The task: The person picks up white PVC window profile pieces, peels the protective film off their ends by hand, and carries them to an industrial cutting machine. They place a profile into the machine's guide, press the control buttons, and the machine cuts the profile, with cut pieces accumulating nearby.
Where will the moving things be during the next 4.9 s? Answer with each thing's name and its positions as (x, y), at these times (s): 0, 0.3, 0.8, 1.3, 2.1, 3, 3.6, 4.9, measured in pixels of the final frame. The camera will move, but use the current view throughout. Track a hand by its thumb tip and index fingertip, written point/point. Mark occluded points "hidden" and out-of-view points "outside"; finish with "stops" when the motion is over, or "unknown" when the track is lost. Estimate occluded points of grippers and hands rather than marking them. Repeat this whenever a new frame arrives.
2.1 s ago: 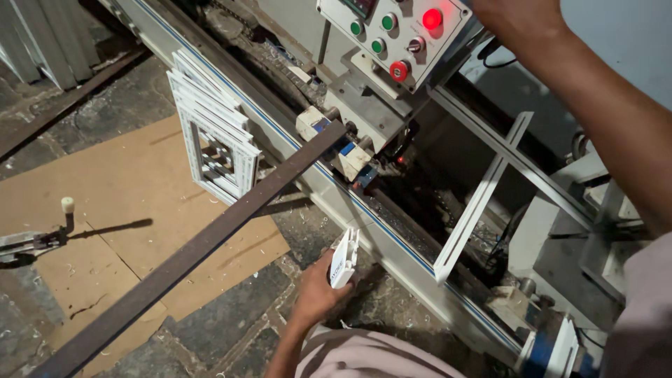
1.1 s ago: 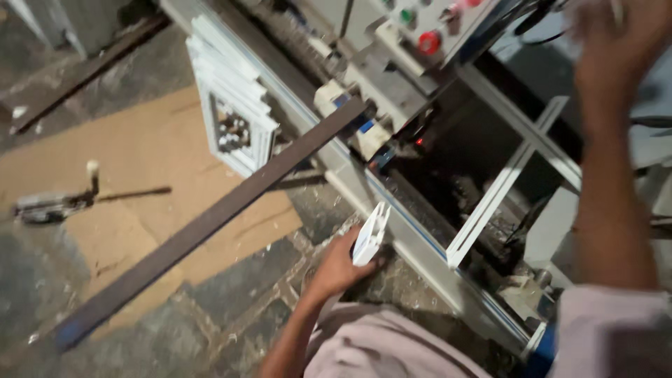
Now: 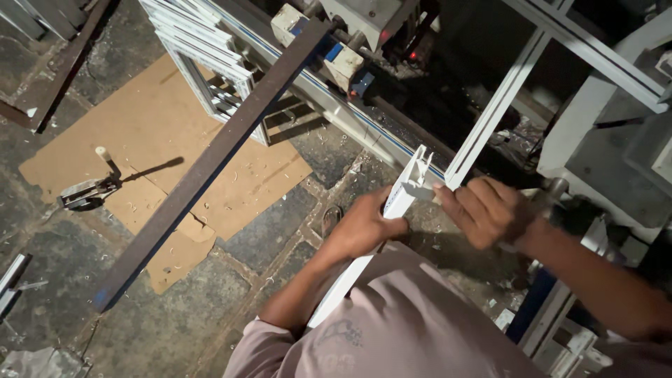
white mitred PVC profile with BAYDEE label: (372, 239) (344, 236) (357, 247) (366, 249) (362, 255) (375, 265) (375, 264) (412, 244)
small flat knife with taped handle: (428, 195) (420, 197) (404, 200) (427, 182) (420, 206) (434, 212) (442, 216) (454, 232)
left hand: (404, 224)/(408, 202) (370, 221)/(372, 210) (387, 237)/(392, 215) (401, 230)/(399, 222) (381, 255)/(390, 235) (398, 261)/(405, 233) (397, 272)/(406, 241) (422, 262)/(391, 230)
right hand: (447, 199)/(442, 184) (500, 140)/(499, 134) (427, 205)/(416, 187) (449, 184)/(442, 173) (441, 211)/(433, 194) (496, 207)/(496, 204) (464, 221)/(459, 205) (469, 227)/(467, 215)

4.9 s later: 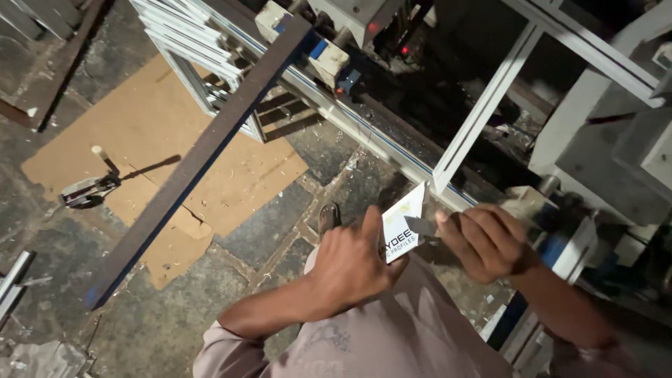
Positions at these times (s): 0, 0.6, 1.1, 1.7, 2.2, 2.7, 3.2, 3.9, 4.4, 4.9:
white mitred PVC profile with BAYDEE label: (391, 239) (396, 242) (393, 235) (345, 248) (356, 324) (361, 326) (369, 324) (369, 323) (377, 318) (383, 317)
small flat knife with taped handle: (430, 228) (431, 219) (422, 208) (442, 200) (425, 254) hidden hidden hidden hidden hidden
left hand: (401, 258)/(370, 226) (402, 263)/(374, 233) (395, 259)/(374, 233) (342, 262)/(361, 244) (372, 256)/(363, 247) (392, 249)/(381, 230) (385, 235)/(382, 222) (386, 229)/(380, 215) (378, 220)/(377, 212) (374, 206)/(374, 206)
right hand: (446, 223)/(442, 211) (444, 204)/(447, 196) (439, 202)/(438, 187) (453, 200)/(446, 187) (415, 253)/(422, 209) (418, 239)/(396, 221) (410, 238)/(392, 218) (415, 217)/(398, 204) (401, 219)/(396, 199) (373, 226)/(377, 210)

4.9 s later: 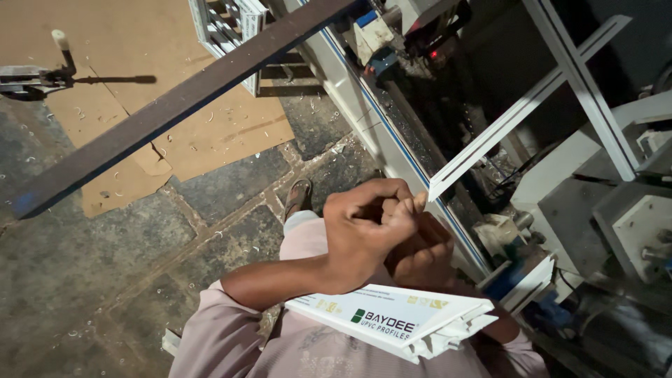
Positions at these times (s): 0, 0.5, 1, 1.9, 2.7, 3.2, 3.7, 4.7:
white mitred PVC profile with BAYDEE label: (391, 319) (394, 322) (379, 322) (369, 320) (377, 309) (386, 315) (389, 316) (380, 282)
small flat knife with taped handle: hidden hidden hidden (473, 191) (468, 215) (458, 265) hidden hidden
left hand: (410, 204)/(410, 204) (414, 210)/(414, 204) (362, 228)/(363, 240) (375, 173)/(405, 161) (400, 202)/(404, 183) (420, 227)/(423, 209) (426, 228)/(426, 215) (401, 192)/(399, 186)
right hand: (386, 221)/(402, 208) (370, 217)/(404, 202) (437, 231)/(484, 164) (534, 206)/(460, 148) (477, 236)/(430, 194) (437, 251)/(431, 220) (431, 226)/(430, 210) (425, 200)/(412, 175)

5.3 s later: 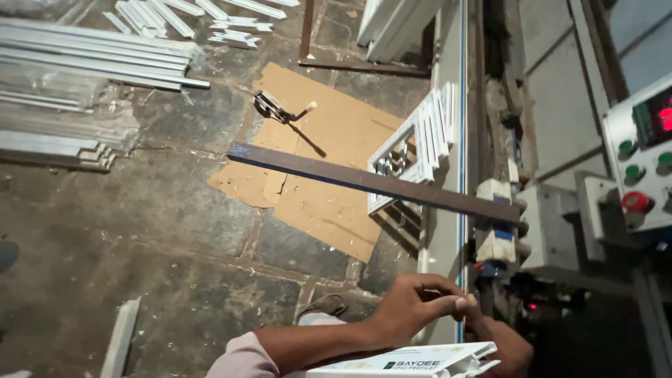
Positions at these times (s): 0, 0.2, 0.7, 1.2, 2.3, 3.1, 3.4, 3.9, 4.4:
white mitred PVC profile with BAYDEE label: (404, 362) (408, 357) (403, 374) outside outside outside outside outside outside
left hand: (460, 303)/(467, 304) (456, 295)/(462, 294) (462, 311)/(463, 309) (469, 340)/(468, 335) outside outside outside outside outside
right hand: (461, 338)/(477, 293) (461, 327)/(470, 288) (467, 345)/(478, 304) (466, 373)/(482, 339) outside outside outside outside outside

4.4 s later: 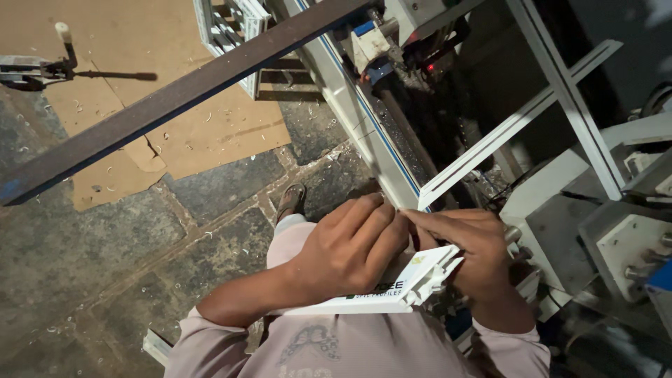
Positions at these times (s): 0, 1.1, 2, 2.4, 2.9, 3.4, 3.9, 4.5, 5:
white mitred PVC profile with BAYDEE label: (373, 290) (357, 269) (321, 164) (323, 161) (301, 186) (289, 231) (296, 257) (316, 263) (324, 263)
small flat knife with taped handle: hidden (481, 218) (361, 188) (358, 165) (367, 170) (376, 174) (380, 222) (386, 216) (396, 230)
left hand: (396, 245)/(400, 212) (393, 273)/(418, 238) (352, 75)/(401, 93) (354, 61)/(391, 80) (325, 126)/(338, 141) (329, 149)/(341, 168) (349, 203)/(355, 217) (366, 216)/(356, 227) (372, 221)/(360, 231)
right hand: (413, 232)/(409, 207) (470, 226)/(465, 210) (360, 163)/(360, 134) (360, 155)/(368, 128) outside (383, 167)/(376, 145) (399, 214)/(395, 229) (409, 193)/(409, 212) (420, 217)/(413, 238)

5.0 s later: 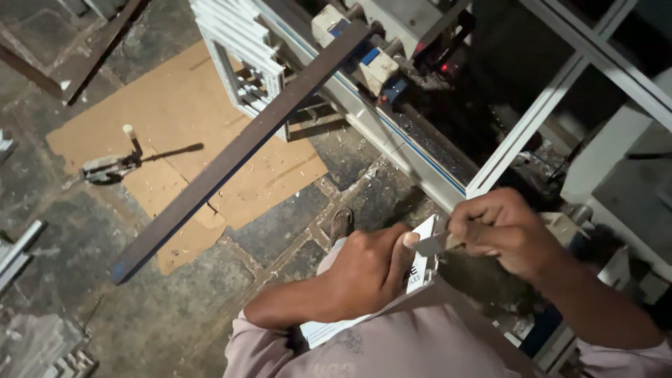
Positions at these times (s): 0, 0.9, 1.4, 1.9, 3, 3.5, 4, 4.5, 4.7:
white mitred PVC profile with BAYDEE label: (376, 292) (377, 283) (373, 293) (370, 298) (364, 269) (387, 278) (417, 128) (527, 264) (528, 304)
small flat knife with taped handle: (441, 243) (421, 207) (422, 229) (412, 228) hidden hidden hidden hidden hidden
left hand: (411, 243)/(403, 253) (404, 220)/(401, 239) (397, 234)/(392, 251) (394, 239)/(389, 255) (364, 217)/(364, 242) (413, 224)/(401, 247) (450, 51)/(455, 89) (586, 169)/(583, 187) (575, 229)/(579, 244)
right hand: (462, 225)/(461, 247) (455, 178)/(451, 187) (445, 213)/(437, 228) (435, 210)/(427, 223) unknown

